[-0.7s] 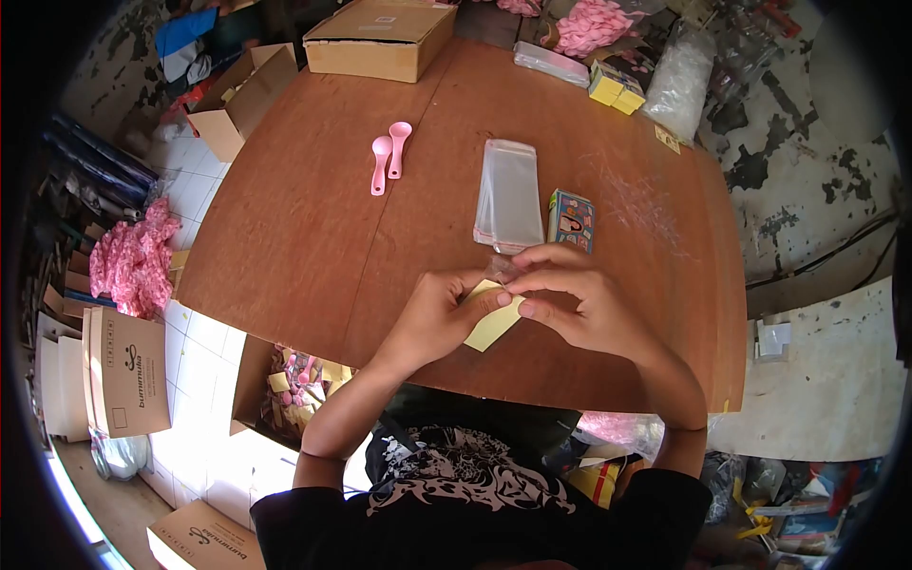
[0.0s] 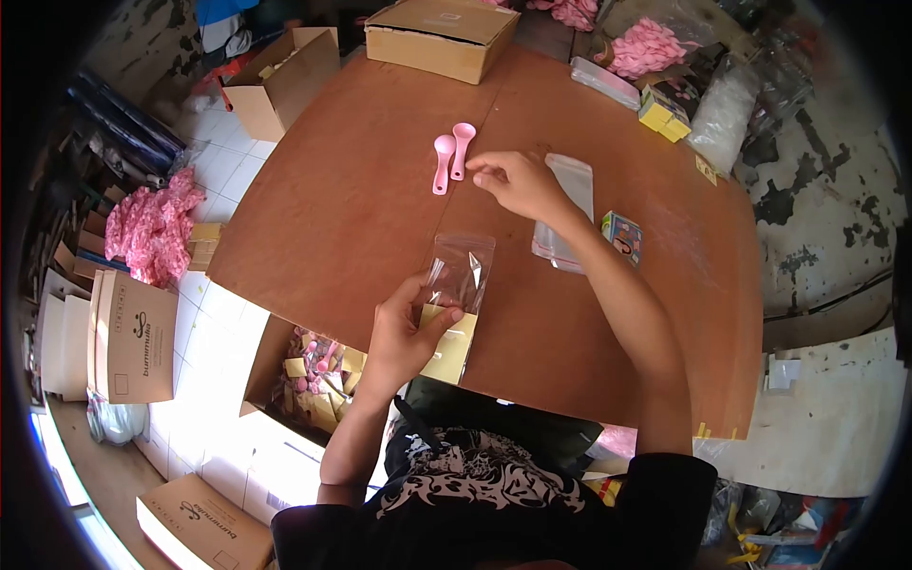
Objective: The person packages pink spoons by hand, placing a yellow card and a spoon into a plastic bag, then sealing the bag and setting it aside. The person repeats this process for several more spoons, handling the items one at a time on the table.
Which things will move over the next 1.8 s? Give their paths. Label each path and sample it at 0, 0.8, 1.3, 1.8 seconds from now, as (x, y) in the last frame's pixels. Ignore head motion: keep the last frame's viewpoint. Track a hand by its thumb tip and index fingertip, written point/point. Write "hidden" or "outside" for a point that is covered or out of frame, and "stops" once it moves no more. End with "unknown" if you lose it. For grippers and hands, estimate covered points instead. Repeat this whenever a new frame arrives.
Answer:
clear plastic bag with yellow card: (455, 305) (498, 311) (547, 327) (549, 320)
pink plastic spoon: (462, 148) (563, 246) (592, 281) (576, 284)
left hand: (458, 311)/(449, 272) (496, 314)/(488, 264) (551, 333)/(550, 270) (551, 329)/(551, 268)
right hand: (475, 179)/(470, 168) (586, 232)/(578, 223) (608, 277)/(601, 266) (589, 266)/(583, 252)

